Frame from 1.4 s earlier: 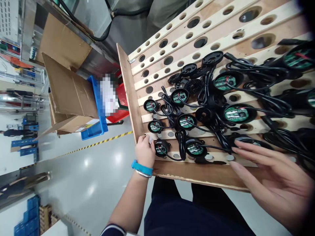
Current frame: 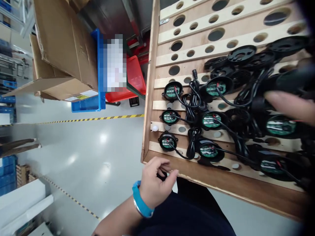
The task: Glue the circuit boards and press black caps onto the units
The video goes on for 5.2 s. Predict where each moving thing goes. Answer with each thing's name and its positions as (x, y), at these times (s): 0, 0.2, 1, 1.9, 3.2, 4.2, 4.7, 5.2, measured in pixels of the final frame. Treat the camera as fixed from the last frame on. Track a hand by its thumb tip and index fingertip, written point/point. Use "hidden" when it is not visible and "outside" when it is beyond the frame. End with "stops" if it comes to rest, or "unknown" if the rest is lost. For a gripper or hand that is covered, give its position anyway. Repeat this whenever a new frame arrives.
black round cap: hidden (197, 181) (153, 173) (229, 202) (179, 143) (171, 152) stops
left hand: (176, 172)/(172, 165) (190, 200)/(173, 162) (162, 185)/(166, 159) (250, 232)/(208, 169) (175, 160)/(175, 165) (174, 161)/(175, 164) (165, 159)/(165, 156) (168, 153)/(166, 153)

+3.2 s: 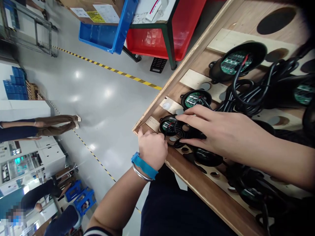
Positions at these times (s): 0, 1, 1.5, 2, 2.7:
black round cap: (184, 129) (167, 133) (168, 132) (169, 132) (172, 131)
left hand: (165, 140)/(162, 143) (163, 140)/(163, 142) (156, 135)/(158, 132) (163, 131)/(160, 131) (160, 128)/(162, 127)
right hand: (180, 134)/(180, 119) (171, 127)/(169, 127) (166, 126)/(166, 127) (168, 126)/(168, 125) (173, 133)/(168, 123)

